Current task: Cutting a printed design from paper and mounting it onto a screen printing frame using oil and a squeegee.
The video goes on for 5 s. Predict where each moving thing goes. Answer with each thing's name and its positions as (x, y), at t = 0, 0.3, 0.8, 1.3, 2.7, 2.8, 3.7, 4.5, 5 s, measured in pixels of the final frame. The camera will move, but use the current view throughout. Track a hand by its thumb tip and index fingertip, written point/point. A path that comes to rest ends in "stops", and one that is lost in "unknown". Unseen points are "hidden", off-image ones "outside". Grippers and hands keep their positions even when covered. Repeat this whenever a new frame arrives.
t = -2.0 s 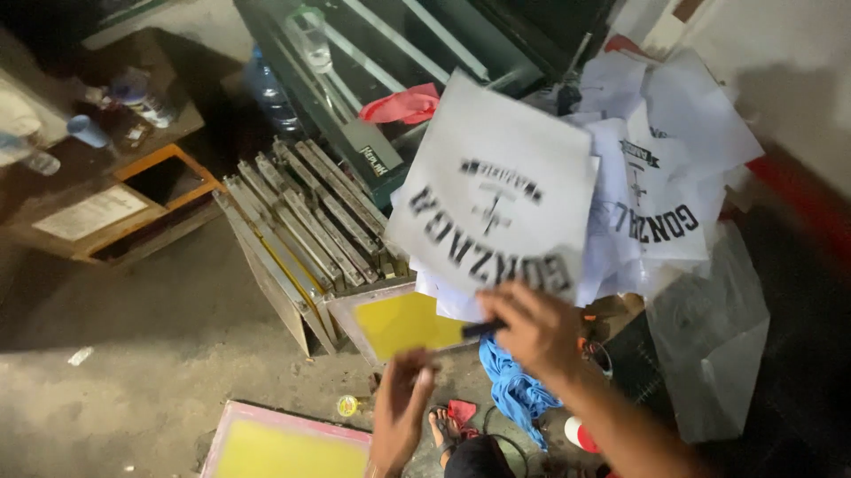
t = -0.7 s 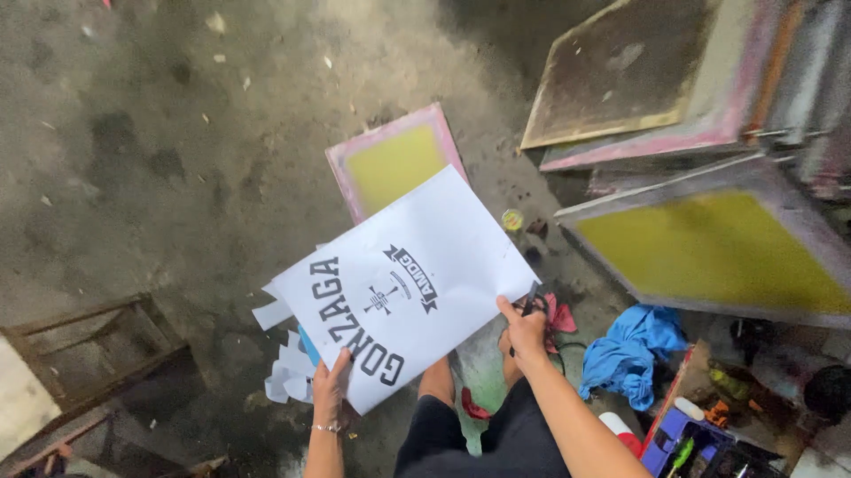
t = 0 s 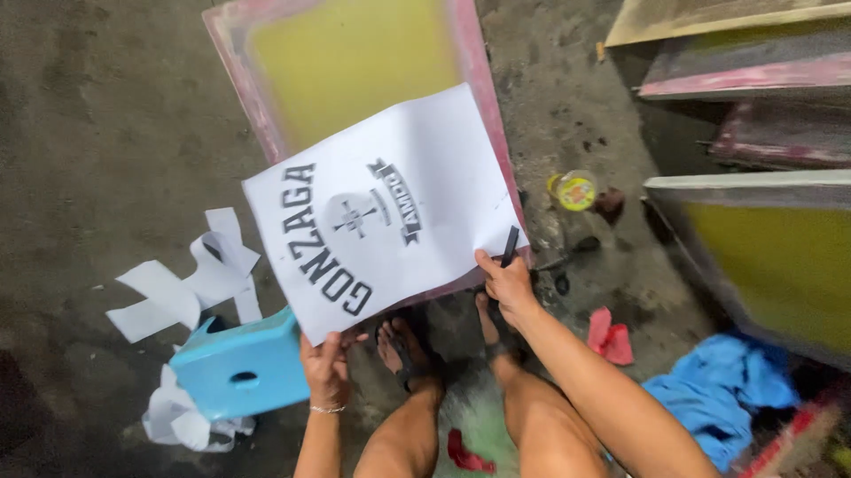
white sheet printed with GONZAGA design: (383, 212) (392, 218) (377, 220) (372, 220) (442, 225) (443, 226) (443, 220) (433, 236) (432, 242)
small black squeegee strip: (511, 247) (495, 254) (487, 357) (525, 320) stops
black-handled scissors: (566, 263) (566, 263) (566, 263) (566, 263) (512, 289) (508, 289) (504, 280) (493, 264) (494, 250)
left hand: (332, 334)/(318, 307) (330, 316)/(318, 295) (357, 302)/(349, 292) (349, 307)/(345, 299) (442, 297)/(438, 339) (443, 298)/(440, 340) (466, 284)/(454, 321) (463, 292)/(444, 328) (461, 299)/(442, 332)
right hand: (477, 252)/(504, 273) (466, 263)/(491, 279) (494, 341)/(496, 339) (568, 289)/(574, 263) (507, 299)/(485, 299) (498, 306)/(485, 300) (490, 284)/(499, 304) (486, 267)/(492, 288) (490, 257)/(490, 276)

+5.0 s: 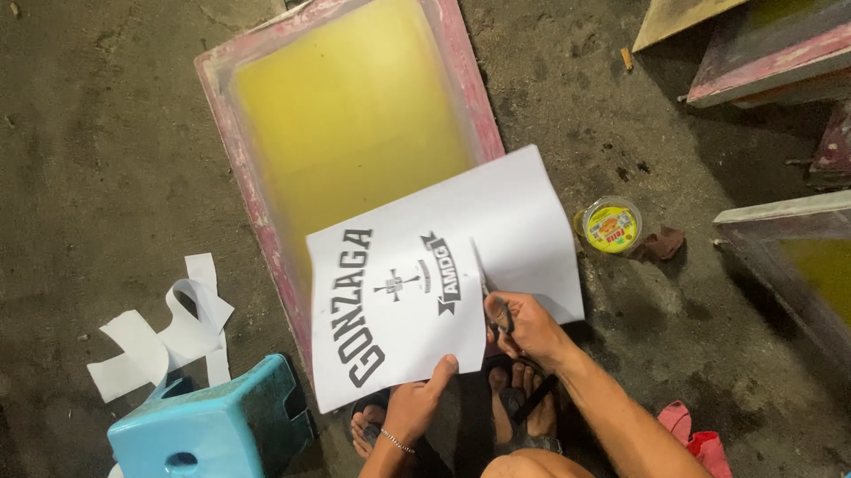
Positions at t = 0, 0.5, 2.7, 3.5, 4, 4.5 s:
white sheet printed with GONZAGA design: (419, 281) (422, 291) (350, 292) (207, 296) (128, 466) outside
black-handled scissors: (489, 292) (491, 283) (511, 237) (618, 383) stops
blank white paper offcut: hidden hidden (539, 251) (527, 253) (617, 276) (487, 292)
left hand: (454, 358)/(424, 402) (453, 368)/(448, 379) (353, 391)/(352, 361) (461, 373)/(459, 371) (445, 390)/(406, 390) (503, 376)/(500, 374)
right hand: (485, 302)/(490, 329) (485, 287)/(487, 311) (492, 247)/(487, 234) (520, 177)/(511, 146) (605, 199)/(619, 171) (473, 236)/(475, 223)

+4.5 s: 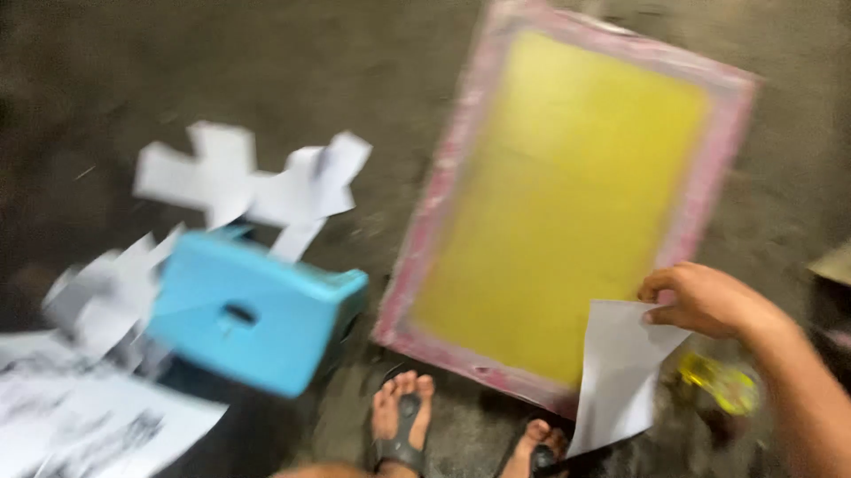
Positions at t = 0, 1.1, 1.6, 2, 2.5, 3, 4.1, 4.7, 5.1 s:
white sheet printed with GONZAGA design: (93, 418) (238, 227) (758, 219) (663, 270) (601, 265) (329, 161) (428, 237) (428, 241) (443, 242)
blank white paper offcut: (622, 369) (325, 168) stops
plastic oil cup with yellow lid: (721, 382) (721, 382) (721, 382) (721, 382) (721, 382) (667, 328) (561, 272) (536, 229) (527, 312)
left hand: (529, 426)/(522, 422) (404, 374)/(390, 361) (387, 264)/(343, 235) (584, 282)/(621, 108) (515, 241)/(510, 238) (418, 375)/(404, 378) (337, 251)/(323, 261) (351, 264)/(333, 277) (372, 253)/(355, 266)
right hand: (648, 320)/(653, 311) (442, 172)/(432, 35) outside (785, 254)/(799, 261) (776, 423)/outside (633, 342)/(662, 319) (563, 294)/(573, 264) (535, 251)/(545, 223) (536, 331)/(540, 300)

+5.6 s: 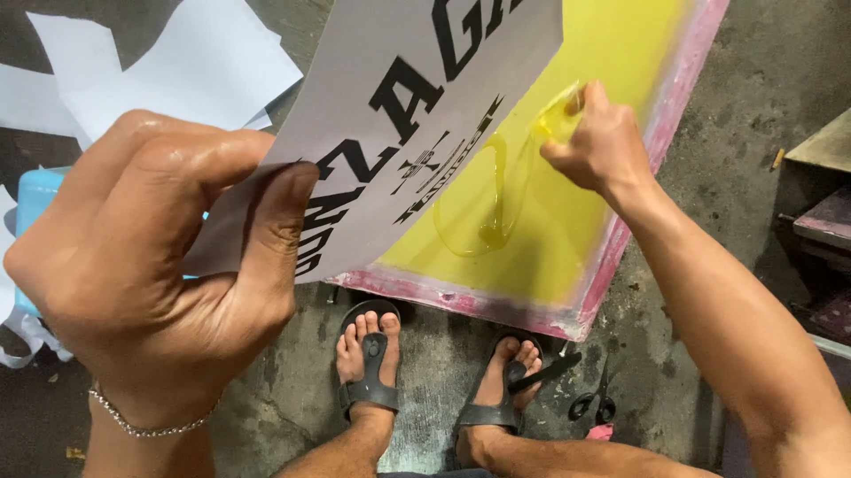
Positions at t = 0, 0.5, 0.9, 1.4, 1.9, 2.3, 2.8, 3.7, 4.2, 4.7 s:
white sheet printed with GONZAGA design: (406, 133) (437, 137) (523, 133) (508, 156) (589, 170) (509, 183) (494, 187) (498, 169) (490, 168) (484, 170)
plastic oil cup with yellow lid: (558, 119) (525, 209) (622, 242) (697, 280) stops
left hand: (303, 144)/(268, 167) (359, 139)/(339, 158) (448, 120)/(449, 136) (478, 91)/(477, 107) (556, 222)/(587, 220) (448, 275)/(444, 251) (407, 190)/(381, 187) (400, 169)/(382, 176) (400, 169)/(381, 176) (390, 166)/(375, 173)
right hand: (549, 146)/(573, 119) (519, 230)/(535, 200) (584, 255)/(618, 229) (640, 290)/(670, 293) (720, 190)/(667, 170) (560, 236)/(561, 226) (557, 237)/(563, 227) (557, 224)/(567, 220) (561, 267)/(571, 259) (555, 376)/(555, 375)

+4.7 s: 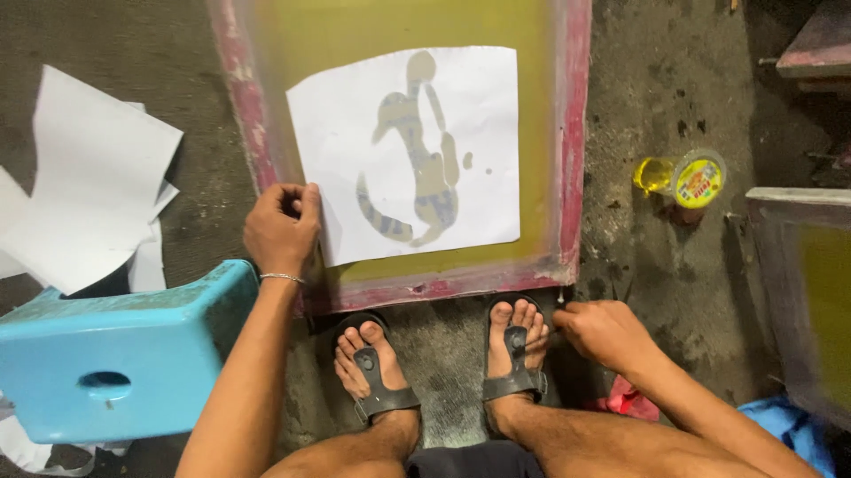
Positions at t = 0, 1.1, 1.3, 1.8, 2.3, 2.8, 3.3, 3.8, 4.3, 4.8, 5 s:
small black squeegee strip: (558, 319) (360, 196) (328, 173) (417, 96) (363, 83) (316, 146) (323, 227) (332, 233) (319, 221) (292, 183) (290, 138)
left hand: (313, 188)/(304, 199) (464, 308)/(468, 257) (464, 307)/(469, 256) (463, 297)/(468, 254) (395, 305)/(352, 256) (392, 303)/(351, 255) (390, 305)/(351, 256) (388, 304)/(345, 263) (385, 307)/(331, 263) (372, 297)/(330, 261) (349, 280)/(331, 261)
right hand: (565, 329)/(565, 328) (381, 162)/(388, 174) (351, 139)/(363, 152) (442, 128)/(422, 101) (398, 109)/(381, 94) (355, 154)/(351, 160) (364, 217)/(348, 227) (366, 222)/(354, 227) (356, 217)/(336, 217) (329, 194)/(317, 187) (331, 157)/(317, 153)

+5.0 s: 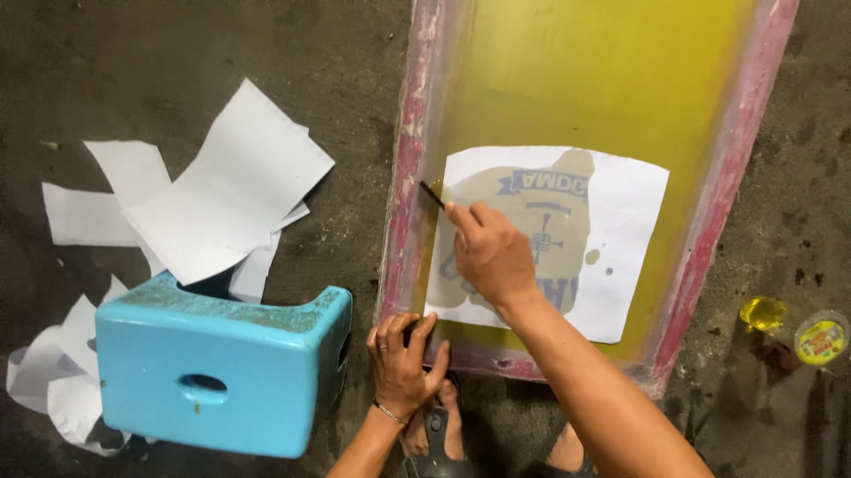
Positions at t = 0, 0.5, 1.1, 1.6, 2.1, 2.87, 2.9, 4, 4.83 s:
small black squeegee strip: (436, 198) (464, 166) (491, 134) (474, 140) (521, 159) (442, 198) (441, 191) (521, 173) (575, 178)
left hand: (445, 340)/(433, 317) (444, 190)/(423, 155) (462, 168)/(438, 151) (448, 187)/(448, 181) (445, 178)/(448, 147) (436, 214)/(417, 176) (436, 215)/(418, 175) (438, 211)/(452, 170) (439, 209)/(453, 170)
right hand: (468, 224)/(454, 217) (503, 191)/(485, 185) (524, 163)/(512, 146) (509, 133)/(507, 133) (539, 189)/(527, 155) (471, 230)/(450, 206) (472, 224)/(452, 201) (514, 216)/(514, 188) (568, 212)/(573, 191)

